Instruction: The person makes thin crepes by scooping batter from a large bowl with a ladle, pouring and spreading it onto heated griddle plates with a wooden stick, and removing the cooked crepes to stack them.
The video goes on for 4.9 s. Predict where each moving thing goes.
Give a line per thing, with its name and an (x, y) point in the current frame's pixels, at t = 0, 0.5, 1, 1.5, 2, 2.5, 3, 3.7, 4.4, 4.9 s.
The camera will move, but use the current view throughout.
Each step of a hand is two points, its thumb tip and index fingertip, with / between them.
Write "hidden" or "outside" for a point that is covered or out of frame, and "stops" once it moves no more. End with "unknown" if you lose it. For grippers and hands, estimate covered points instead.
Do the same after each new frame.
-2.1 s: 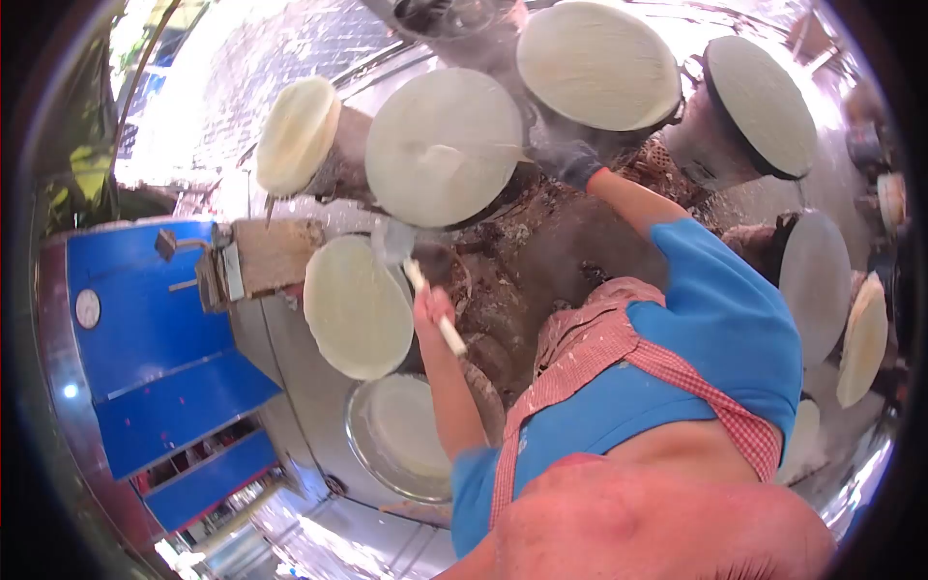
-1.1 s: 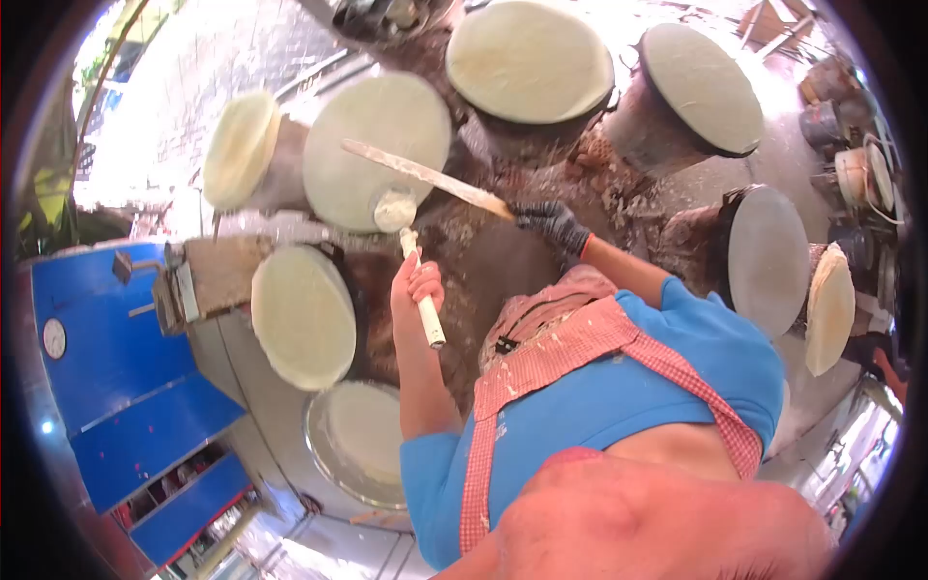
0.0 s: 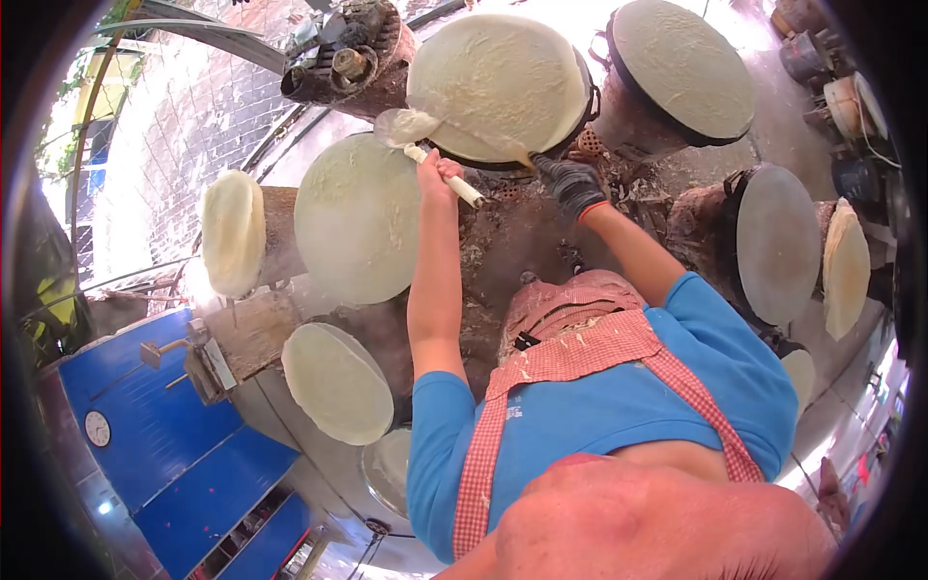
metal ladle with pale handle: (420, 154) (404, 209) (449, 362) (499, 468) (486, 496) (459, 490) (395, 466) (434, 499) (459, 473) outside
long flat wooden stick: (478, 138) (443, 163) (425, 258) (417, 353) (388, 455) (210, 444) (252, 434) (307, 418) (436, 466) (352, 575)
thin round crepe: (336, 383) (336, 383) (336, 383) (336, 383) (340, 387) (260, 360) (219, 238) (235, 258) stops
left hand: (434, 150)/(433, 161) (402, 211)/(409, 221) (455, 371)/(455, 361) (509, 471)/(503, 467) (496, 499)/(492, 496) (467, 489)/(467, 490) (406, 472)/(400, 468) (447, 499)/(439, 494) (462, 473)/(468, 473) outside
right hand: (538, 175)/(535, 159) (532, 211)/(525, 204) (510, 253)/(500, 234) (476, 326)/(465, 312) (395, 425)/(384, 423) (231, 397)/(230, 392) (227, 207)/(228, 206) (308, 382)/(304, 371) (429, 453)/(422, 443) (363, 547)/(351, 539)

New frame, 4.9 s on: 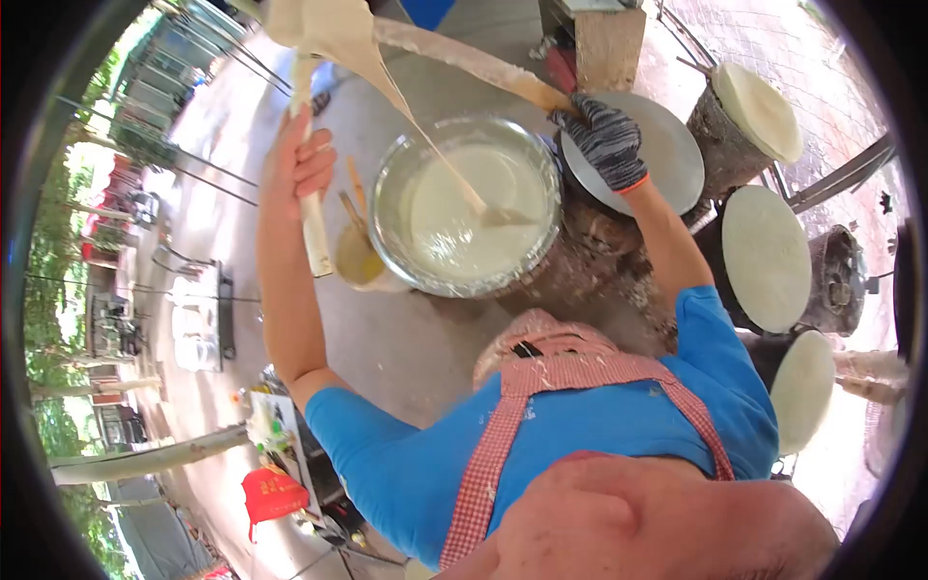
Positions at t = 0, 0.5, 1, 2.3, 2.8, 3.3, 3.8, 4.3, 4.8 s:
metal ladle with pale handle: (302, 94) (399, 190) (590, 200) (558, 155) (556, 170) (530, 199) (525, 236) (504, 257) (496, 269)
long flat wooden stick: (471, 61) (512, 198) (654, 259) (695, 162) (639, 150) (672, 156) (631, 122) (607, 137) (617, 161)
left hand: (311, 113)/(315, 116) (386, 194)/(383, 215) (580, 198)/(596, 203) (540, 196)/(548, 166) (537, 209)/(544, 177) (532, 243)/(518, 212) (542, 275)/(518, 245) (524, 301)/(499, 277) (519, 308)/(491, 281)
right hand: (559, 121)/(568, 107) (575, 249)/(584, 240) (686, 336)/(691, 332) (687, 200)/(685, 198) (669, 199)/(671, 190) (686, 180)/(681, 179) (679, 155)/(674, 155) (671, 145)/(666, 145) (682, 144)/(677, 144)

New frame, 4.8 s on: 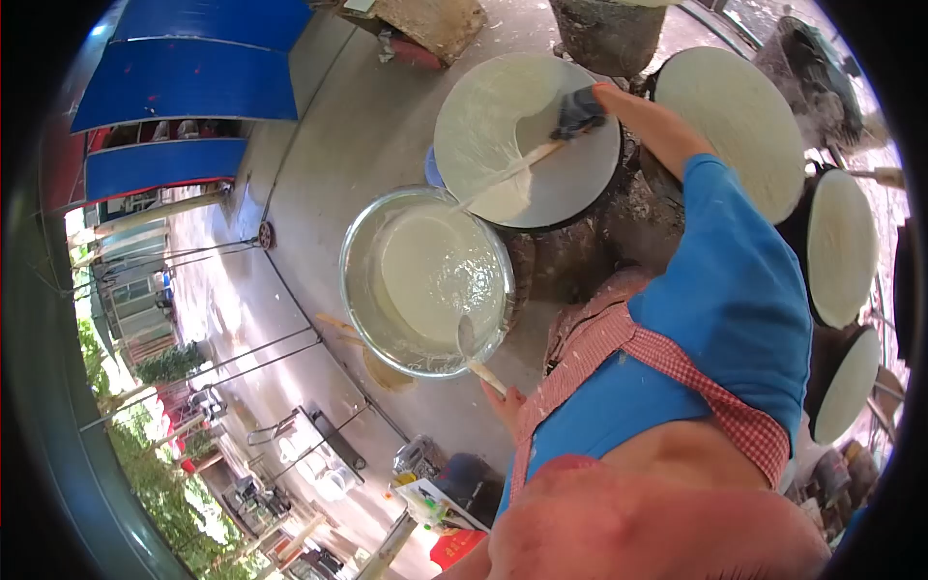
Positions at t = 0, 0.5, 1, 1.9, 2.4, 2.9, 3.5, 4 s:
metal ladle with pale handle: (476, 365) (453, 372) (451, 407) (490, 358) (488, 360) (467, 355) (470, 249) (500, 286)
long flat wooden stick: (510, 171) (566, 237) (511, 256) (617, 174) (535, 166) (594, 134) (585, 172) (566, 223)
left hand: (513, 385)/(479, 375) (472, 392)/(449, 376) (468, 426)/(457, 409) (513, 377)/(508, 382) (506, 384)/(501, 397) (475, 370)/(475, 385) (481, 259)/(475, 274) (512, 293)/(515, 297)
right hand: (560, 94)/(556, 94) (613, 284)/(611, 271) (564, 298)/(565, 285) (642, 210)/(638, 204) (584, 198)/(587, 189) (624, 175)/(620, 170) (648, 206)/(644, 190) (637, 300)/(639, 278)

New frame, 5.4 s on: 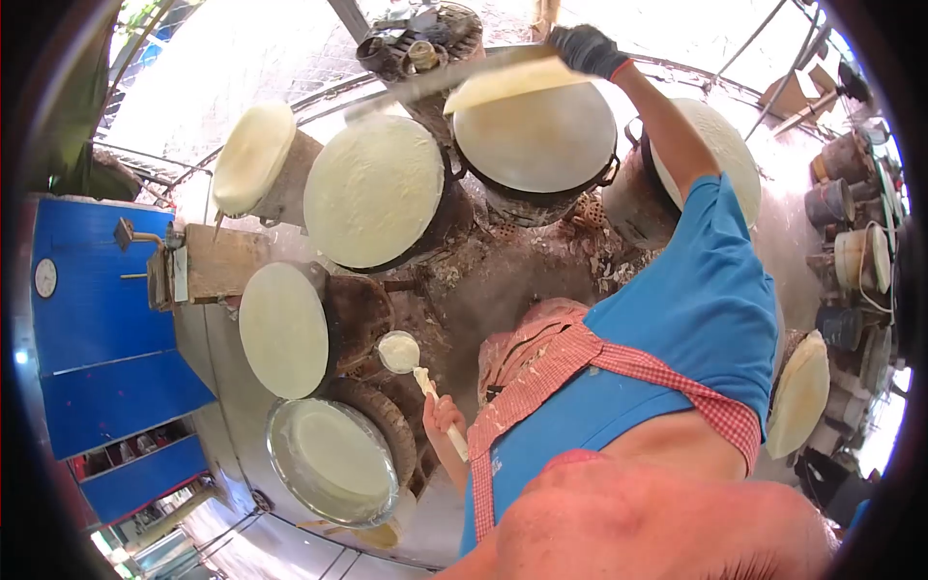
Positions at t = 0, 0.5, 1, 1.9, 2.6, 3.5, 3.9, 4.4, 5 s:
metal ladle with pale handle: (423, 383) hidden hidden (330, 455) (357, 474) (294, 538) (355, 455) (732, 374) (788, 339)
long flat wooden stick: (450, 78) hidden hidden (229, 250) (347, 450) (320, 469) (433, 426) (731, 452) (752, 394)
thin round crepe: (519, 80) hidden hidden (253, 155) stops

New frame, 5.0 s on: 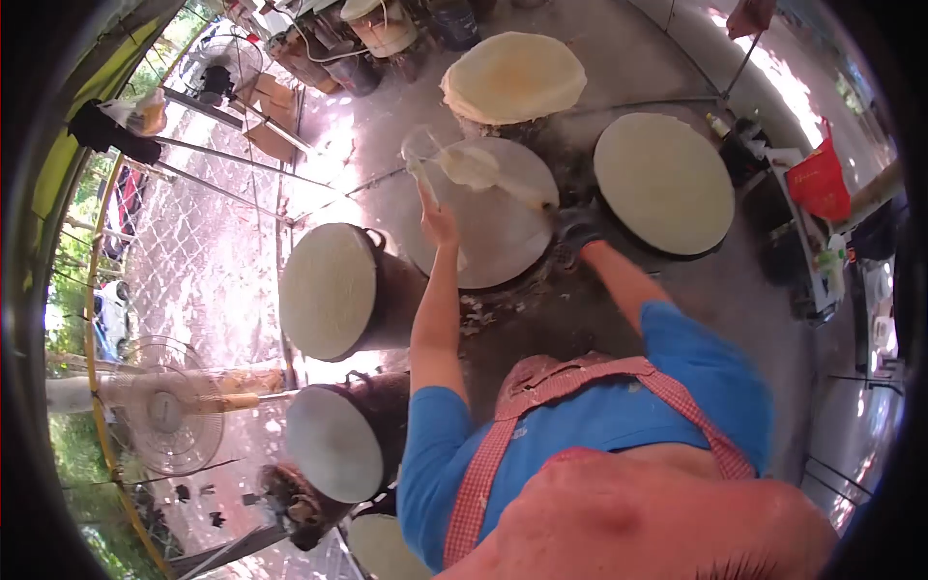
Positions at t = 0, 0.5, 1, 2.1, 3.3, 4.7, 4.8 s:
metal ladle with pale handle: (425, 183) (428, 318) (430, 326) (443, 380) (451, 431) (467, 407) (463, 402)
long flat wooden stick: (508, 186) (530, 192) (479, 220) (463, 224) (574, 225) (521, 277) (548, 225)
left hand: (441, 212)/(423, 185) (445, 345)/(425, 321) (447, 355)/(424, 332) (476, 388)/(452, 387) (469, 442)/(458, 434) (477, 426)/(479, 442) (479, 422)/(482, 437)
right hand: (556, 216)/(554, 212) (537, 212)/(541, 209) (527, 228)/(526, 220) (521, 198)/(519, 199) (649, 265)/(649, 263) (574, 278)/(571, 267) (582, 260)/(581, 249)

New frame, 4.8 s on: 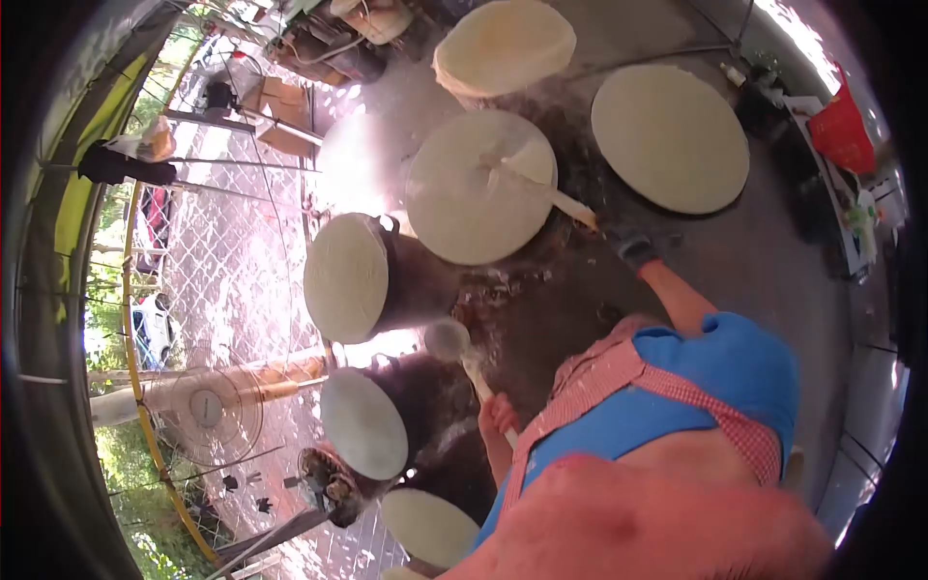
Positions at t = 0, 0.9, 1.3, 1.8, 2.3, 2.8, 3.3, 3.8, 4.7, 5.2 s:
metal ladle with pale handle: (473, 377) (462, 387) (454, 358) (474, 258) (452, 370) (607, 530) (712, 498) outside outside (397, 489)
long flat wooden stick: (548, 193) (525, 199) (520, 187) (528, 227) (473, 285) (515, 499) (670, 541) (665, 566) (591, 569) (383, 385)
left hand: (489, 396)/(492, 411) (470, 406)/(472, 423) (457, 364)/(459, 381) (490, 262)/(481, 262) (452, 378)/(455, 384) (616, 522)/(613, 523) (708, 495)/(712, 494) outside/(714, 573) outside (406, 489)/(400, 485)
right hand: (587, 225)/(585, 214) (572, 222)/(572, 212) (569, 192)/(562, 180) (585, 252)/(579, 239) (532, 301)/(522, 283) (527, 443)/(524, 436) (642, 546)/(635, 549) (648, 554)/(638, 554) (580, 523)/(571, 517) (419, 333)/(413, 326)

